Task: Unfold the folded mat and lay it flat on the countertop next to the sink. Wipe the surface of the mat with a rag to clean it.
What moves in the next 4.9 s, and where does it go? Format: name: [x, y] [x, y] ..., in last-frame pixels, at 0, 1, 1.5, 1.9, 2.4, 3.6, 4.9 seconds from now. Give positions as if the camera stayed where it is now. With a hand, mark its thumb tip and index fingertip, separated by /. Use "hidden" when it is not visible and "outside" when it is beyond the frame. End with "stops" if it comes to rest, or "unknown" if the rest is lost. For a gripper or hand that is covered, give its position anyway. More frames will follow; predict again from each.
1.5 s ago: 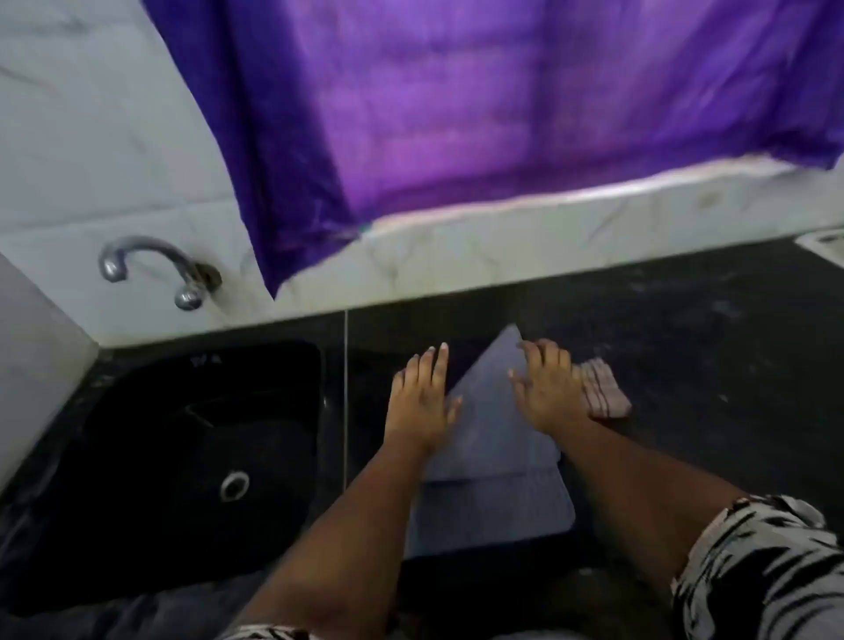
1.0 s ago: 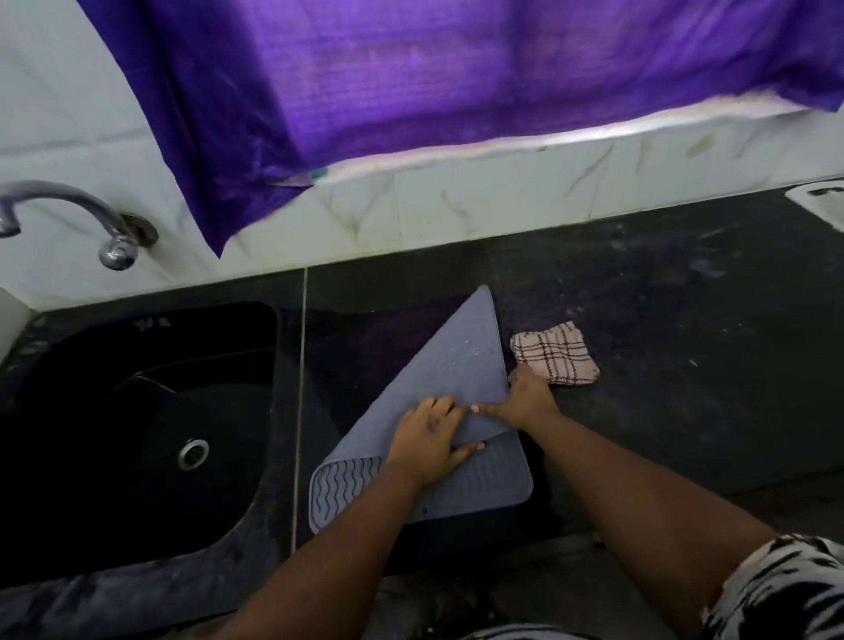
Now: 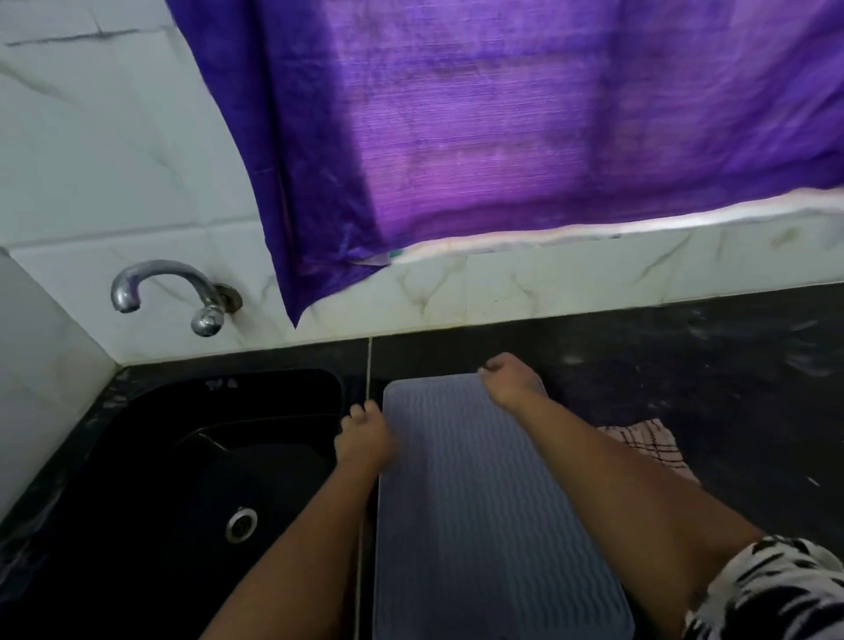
checkered rag: [653, 446] [619, 435] [515, 385] [408, 352] [403, 391] [404, 414] [402, 455]
left hand: [394, 433]/[369, 408] [525, 456]/[513, 421] [414, 435]/[394, 412] [376, 389]/[373, 369] [381, 393]/[371, 368] [386, 396]/[391, 374] [400, 434]/[390, 378]
right hand: [487, 363]/[488, 367] [623, 446]/[623, 435] [519, 378]/[501, 373] [419, 367]/[407, 341] [399, 404]/[394, 395] [381, 432]/[392, 411] [388, 481]/[397, 452]

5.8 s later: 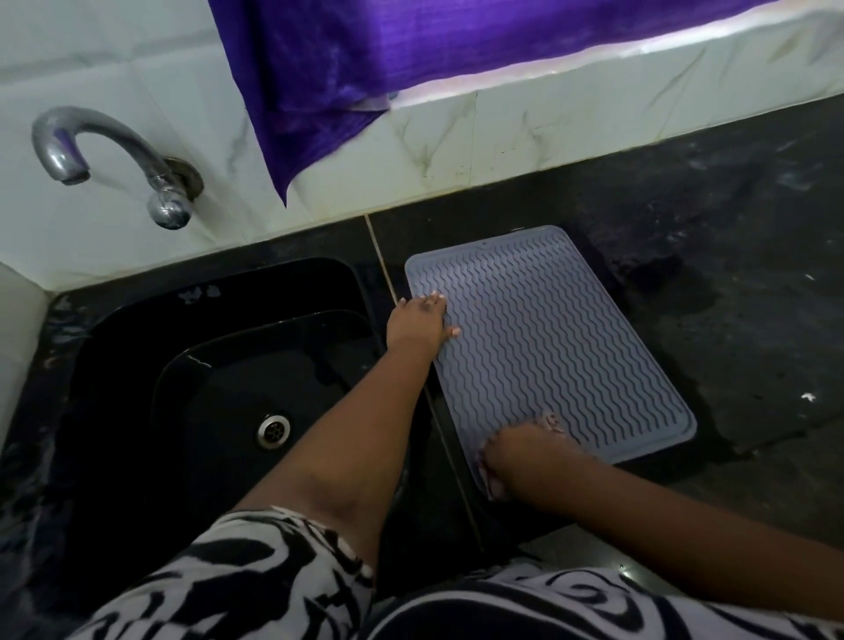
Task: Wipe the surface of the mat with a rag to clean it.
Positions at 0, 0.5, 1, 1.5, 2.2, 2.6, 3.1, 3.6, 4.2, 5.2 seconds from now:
checkered rag: [530, 435] [499, 413] [556, 441] [490, 248] [464, 321] [456, 280] [448, 242] [471, 262] [479, 263] [465, 264]
left hand: [456, 325]/[438, 292] [470, 362]/[450, 323] [470, 364]/[446, 327] [464, 346]/[420, 269] [463, 349]/[417, 259] [462, 348]/[418, 262] [449, 356]/[419, 263] stops
right hand: [495, 481]/[493, 460] [490, 463]/[464, 411] [548, 442]/[532, 440] [484, 257]/[481, 252] [469, 315]/[465, 309] [443, 316]/[444, 282] [456, 254]/[444, 241] [480, 267]/[471, 251] [482, 267]/[477, 258] [452, 270]/[454, 266]

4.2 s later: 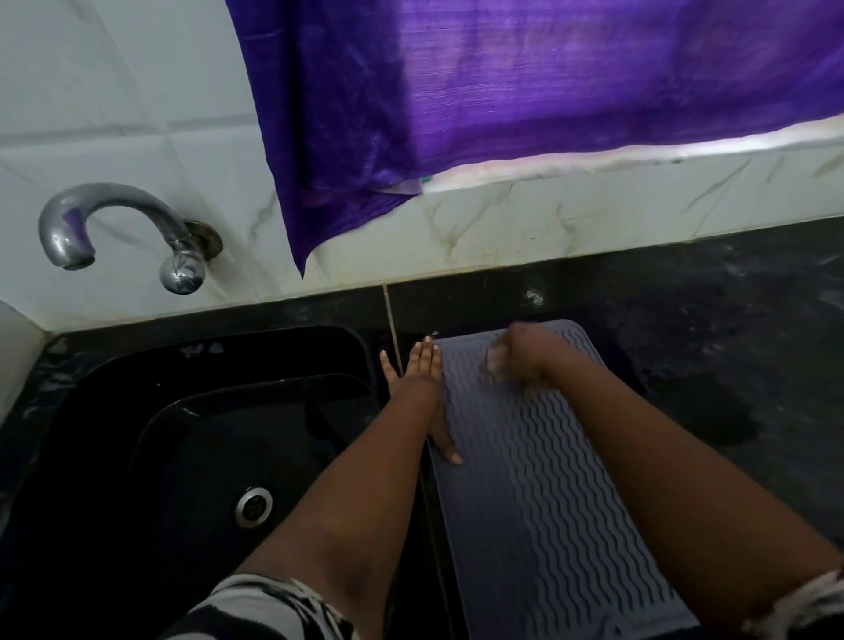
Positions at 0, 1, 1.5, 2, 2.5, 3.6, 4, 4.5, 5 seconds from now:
checkered rag: [498, 362] [483, 355] [500, 366] [510, 517] [517, 468] [540, 591] [563, 623] [564, 417] [500, 352]
left hand: [455, 465]/[431, 345] [454, 462]/[431, 345] [456, 461]/[437, 347] [457, 459]/[445, 355] [457, 457]/[448, 367] [491, 463]/[462, 415] [490, 469]/[455, 419] [506, 448]/[464, 351] [508, 452]/[468, 344]
right hand: [502, 369]/[497, 354] [469, 361]/[471, 354] [503, 371]/[492, 364] [517, 516]/[508, 506] [502, 503]/[486, 452] [552, 595]/[529, 568] outside/[533, 617] [573, 420]/[556, 416] [476, 378]/[478, 351]

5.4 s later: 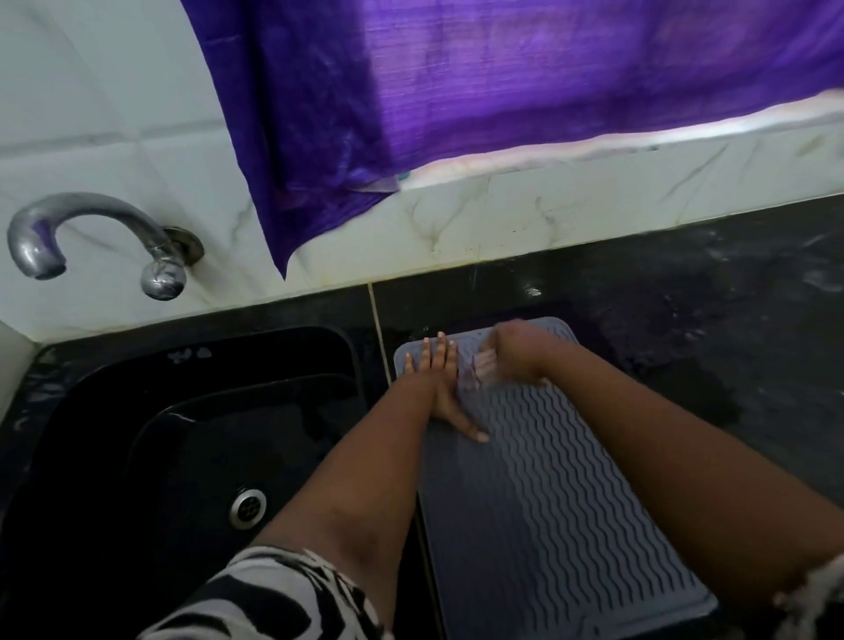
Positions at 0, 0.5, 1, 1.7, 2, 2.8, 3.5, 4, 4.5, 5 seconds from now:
checkered rag: [485, 366] [496, 430] [487, 385] [511, 435] [533, 570] outside [533, 325] [514, 375] [499, 338] [524, 365]
left hand: [482, 444]/[451, 339] [468, 446]/[450, 340] [469, 446]/[449, 338] [468, 410]/[458, 381] [475, 414]/[455, 375] [488, 479]/[482, 439] [526, 421]/[482, 349] [477, 370]/[470, 339] stops
right hand: [492, 372]/[485, 355] [506, 433]/[504, 420] [471, 422]/[474, 395] [503, 469]/[489, 432] [546, 567]/[532, 557] outside [536, 342]/[527, 320] [505, 388]/[499, 375] [486, 353]/[489, 340] [528, 371]/[527, 365]

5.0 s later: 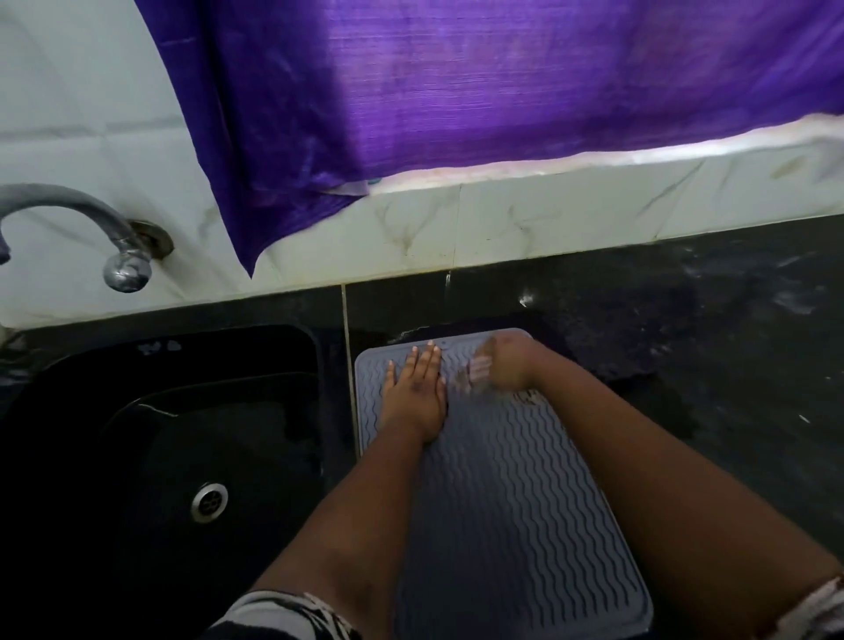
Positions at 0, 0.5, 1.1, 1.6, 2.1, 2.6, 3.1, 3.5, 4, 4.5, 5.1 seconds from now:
checkered rag: [480, 372] [490, 450] [491, 449] [493, 436] [509, 514] [526, 550] outside [593, 575] [472, 345] [480, 363] [474, 347]
left hand: [439, 373]/[432, 342] [440, 373]/[432, 343] [443, 385]/[438, 353] [461, 419]/[458, 398] [459, 424]/[459, 389] [468, 480]/[470, 434] [481, 486]/[471, 437] [478, 473]/[460, 445] [477, 453]/[456, 347] [475, 454]/[443, 346] [458, 458]/[446, 345]
right hand: [483, 379]/[483, 373] [483, 467]/[477, 454] [482, 471]/[484, 455] [479, 463]/[471, 432] [508, 521]/[512, 522] [509, 589]/[493, 538] outside [593, 568]/[580, 588] [483, 356]/[473, 324] [473, 368]/[472, 363] [471, 364]/[465, 343]

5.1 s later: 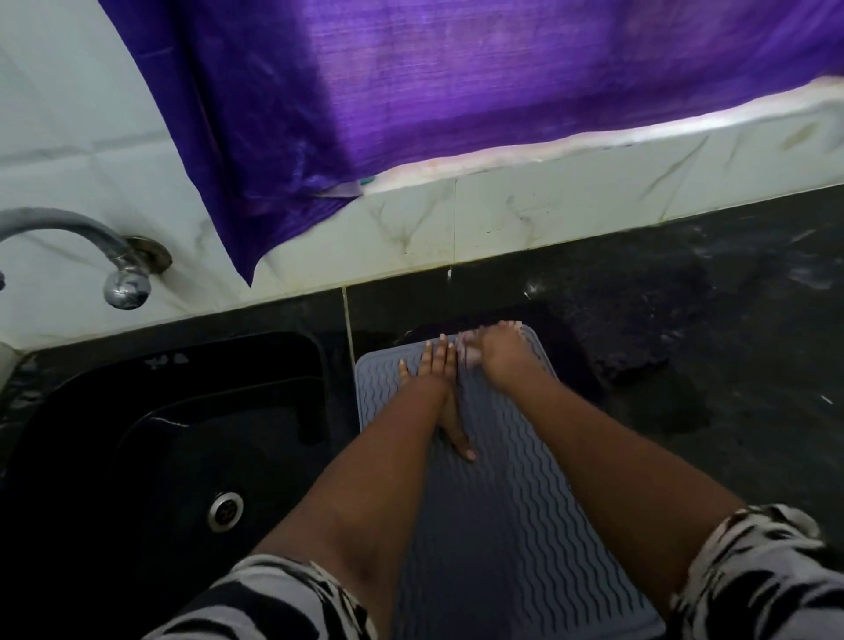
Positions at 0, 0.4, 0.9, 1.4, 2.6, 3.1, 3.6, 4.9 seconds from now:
checkered rag: [479, 344] [496, 432] [515, 415] [517, 416] [558, 574] [556, 571] [586, 607] [492, 331]
left hand: [468, 458]/[450, 344] [465, 453]/[447, 343] [464, 451]/[447, 341] [475, 456]/[489, 371] [489, 524]/[494, 434] [509, 610]/[490, 474] [517, 605]/[477, 489] [502, 429]/[467, 337]
right hand: [476, 363]/[469, 341] [497, 446]/[492, 433] [512, 448]/[493, 409] [503, 446]/[494, 420] [562, 572]/[548, 559] [547, 618]/[526, 558] outside/[544, 587] [496, 335]/[490, 330]

